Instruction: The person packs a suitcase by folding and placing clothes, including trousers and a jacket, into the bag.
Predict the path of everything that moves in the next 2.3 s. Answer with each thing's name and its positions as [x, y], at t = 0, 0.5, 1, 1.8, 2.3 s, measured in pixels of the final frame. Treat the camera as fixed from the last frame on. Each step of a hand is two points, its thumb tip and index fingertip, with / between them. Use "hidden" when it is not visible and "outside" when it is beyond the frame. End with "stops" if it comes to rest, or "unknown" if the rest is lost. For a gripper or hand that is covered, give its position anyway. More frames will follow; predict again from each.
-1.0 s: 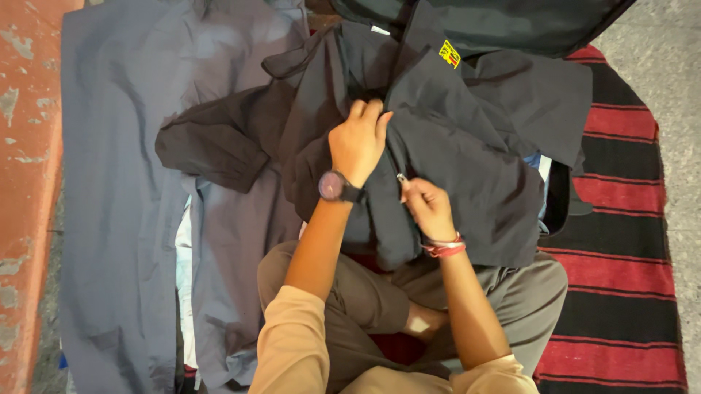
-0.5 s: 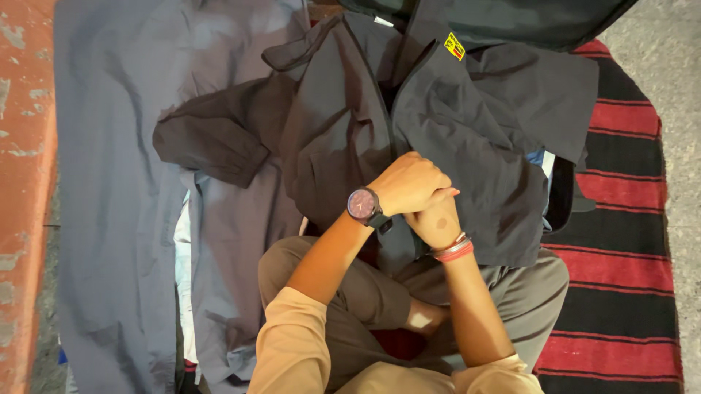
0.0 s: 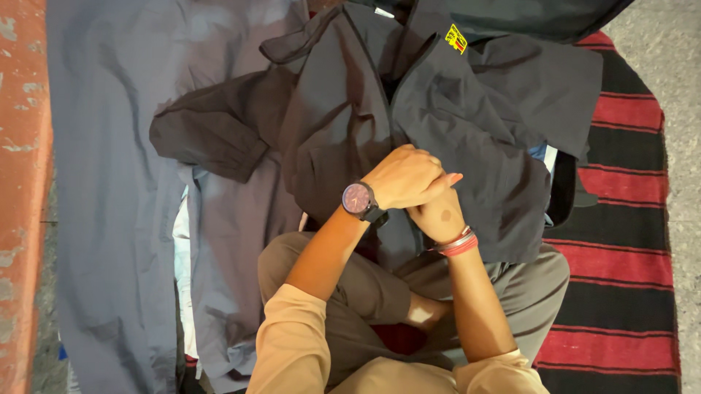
left hand: [454, 180]/[424, 185] [433, 160]/[417, 156] [424, 140]/[428, 102] [422, 134]/[399, 145] [420, 120]/[397, 133]
right hand: [407, 195]/[412, 186] [413, 186]/[413, 191] [434, 120]/[432, 127] [416, 152]/[418, 169] [418, 154]/[426, 174]

